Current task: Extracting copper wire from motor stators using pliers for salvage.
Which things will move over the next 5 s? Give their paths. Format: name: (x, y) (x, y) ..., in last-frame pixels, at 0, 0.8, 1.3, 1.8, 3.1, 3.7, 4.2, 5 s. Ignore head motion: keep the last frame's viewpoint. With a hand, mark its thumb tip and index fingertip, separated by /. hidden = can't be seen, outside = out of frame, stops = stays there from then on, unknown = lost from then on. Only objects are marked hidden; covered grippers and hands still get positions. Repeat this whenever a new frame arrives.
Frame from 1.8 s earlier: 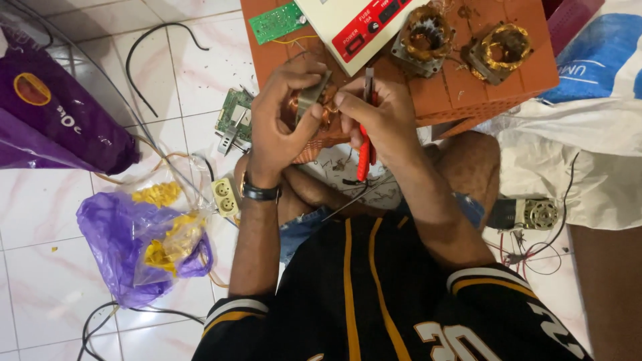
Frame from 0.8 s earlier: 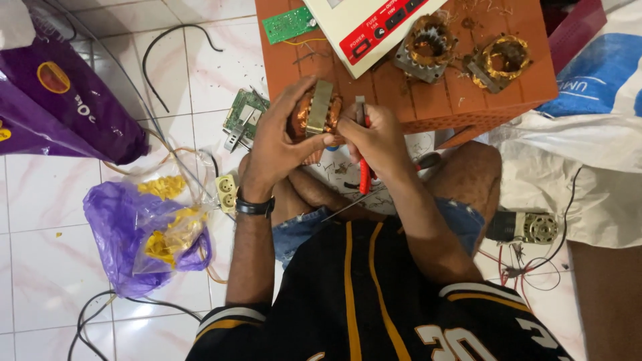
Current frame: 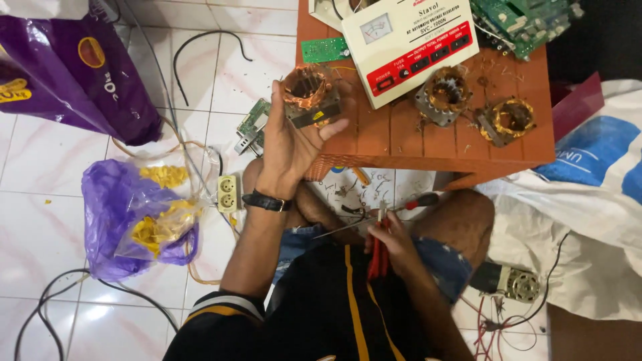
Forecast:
copper-wound motor stator: (310, 95) (303, 130) hidden hidden hidden hidden (328, 93) (328, 93)
red utility knife: (379, 246) (379, 263) (380, 259) (382, 262) (382, 260) (383, 258) (383, 260) (382, 254)
left hand: (273, 81)/(318, 75) (330, 127)/(318, 134) (336, 134)/(313, 138) (305, 227)/(299, 219) (313, 220)/(302, 219) (311, 203)/(314, 203) (352, 216)/(359, 216) (425, 164)/(425, 162)
right hand: (369, 229)/(371, 218) (378, 249)/(371, 235) (376, 247)/(370, 231) (375, 248)/(372, 233) (377, 245)/(373, 232) stops

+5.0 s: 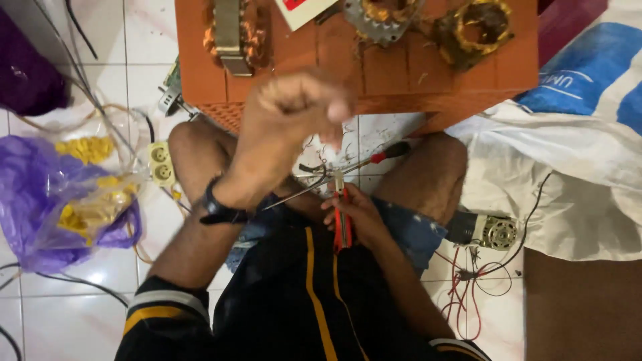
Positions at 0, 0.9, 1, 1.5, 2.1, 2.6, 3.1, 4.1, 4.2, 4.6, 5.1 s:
red utility knife: (341, 213) (340, 210) (338, 207) (328, 212) (328, 208) (319, 206) (328, 191) hidden hidden hidden (371, 170)
left hand: (339, 112)/(337, 108) outside outside/(227, 19) (82, 134)/(82, 127) (97, 150)/(100, 149) (156, 201)/(158, 211) (431, 207)/(425, 197) (546, 139)/(534, 146) (548, 142)/(528, 149) (571, 173)/(575, 171) (542, 164)/(532, 161)
right hand: (337, 202)/(331, 186) (334, 197)/(331, 186) (332, 192)/(331, 184) (321, 196)/(317, 187) (319, 191)/(313, 182) (300, 190)/(299, 178) (335, 191)/(325, 185) (358, 182)/(354, 183) (354, 181)/(351, 183) (342, 187)/(340, 193) (363, 167)/(367, 141)

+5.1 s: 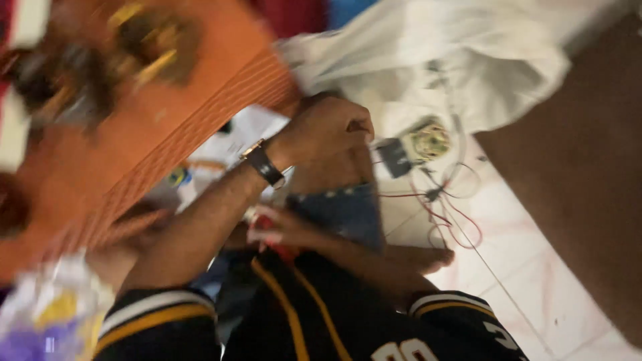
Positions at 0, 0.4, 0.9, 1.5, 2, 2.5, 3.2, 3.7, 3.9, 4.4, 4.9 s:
red utility knife: (271, 233) (255, 217) (209, 241) outside outside outside outside outside outside outside outside
left hand: (368, 141)/(364, 139) (159, 227)/(166, 241) outside outside outside outside outside outside outside outside outside
right hand: (260, 238)/(246, 213) (246, 217)/(238, 188) (203, 242)/(190, 211) outside outside outside outside outside outside outside outside

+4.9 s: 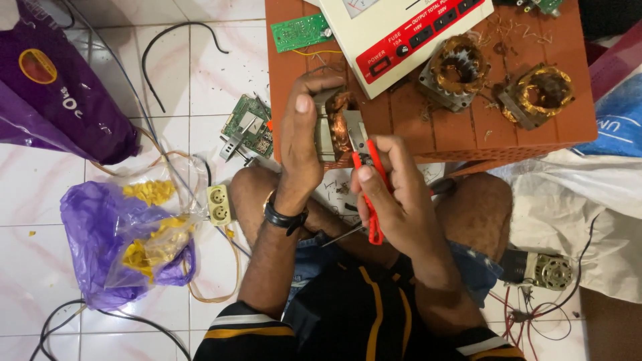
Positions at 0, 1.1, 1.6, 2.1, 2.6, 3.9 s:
copper-wound motor stator: (334, 125) (324, 115) (324, 114) (332, 113) (325, 94) (343, 101)
red utility knife: (367, 175) (355, 169) (353, 166) (366, 188) (379, 181) (387, 168)
left hand: (297, 106)/(338, 83) (284, 96)/(328, 80) (282, 95)/(328, 79) (292, 91)/(332, 76) (316, 88)/(311, 55) (369, 148)/(322, 50)
right hand: (366, 168)/(359, 146) (343, 177)/(356, 154) (344, 174)/(354, 152) (370, 169)/(352, 155) (385, 166)/(373, 147) (383, 166)/(386, 136)

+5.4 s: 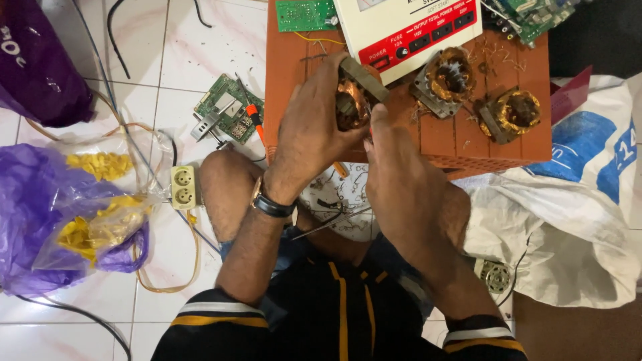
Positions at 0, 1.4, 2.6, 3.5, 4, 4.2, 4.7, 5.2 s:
red utility knife: (372, 130) (383, 143) (394, 146) (408, 141) (402, 139) (401, 136) (404, 128) (413, 127)
left hand: (374, 119)/(345, 56) (363, 125)/(342, 49) (363, 129)/(343, 44) (372, 122)/(342, 43) (366, 126)/(346, 49) (375, 129)/(348, 47) (372, 118)/(348, 47) (373, 120)/(348, 45)
right hand: (369, 144)/(382, 107) (369, 141)/(378, 144) (382, 148)/(380, 142) (393, 144)/(400, 137) (387, 146)/(406, 115) (395, 145)/(412, 116) (402, 138)/(424, 130) (408, 138)/(432, 129)

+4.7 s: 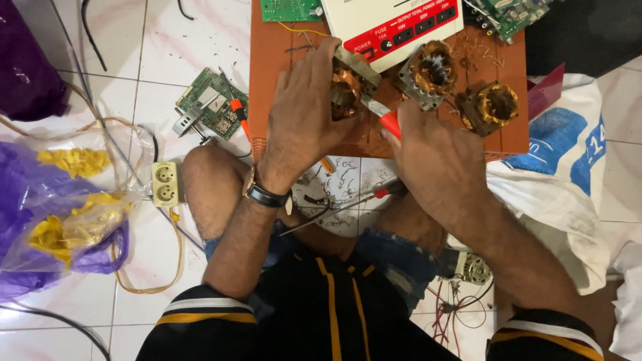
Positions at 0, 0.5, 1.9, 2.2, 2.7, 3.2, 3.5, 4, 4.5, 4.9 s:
copper-wound motor stator: (350, 82) (353, 82) (325, 73) (325, 65) (329, 55) (334, 55) (334, 51) (333, 56) (340, 71) (344, 76)
red utility knife: (391, 123) (400, 122) (370, 181) hidden hidden hidden hidden hidden (365, 175) (362, 190)
left hand: (359, 113)/(336, 40) (361, 115)/(336, 39) (352, 60)/(319, 47) (355, 61)/(321, 30) (326, 28)/(327, 29) (333, 25)/(330, 26) (335, 18)/(331, 21) (331, 28)/(329, 30) (345, 52)/(334, 34) (340, 60)/(341, 45)
right hand: (389, 133)/(410, 125) (396, 133)/(418, 124) (358, 189)/(372, 194) (340, 156)/(356, 154) (324, 124)/(339, 117) (352, 146)/(366, 134) (354, 152)/(367, 137) (327, 133)/(339, 116) (348, 167)/(358, 156) (345, 184)/(353, 170)

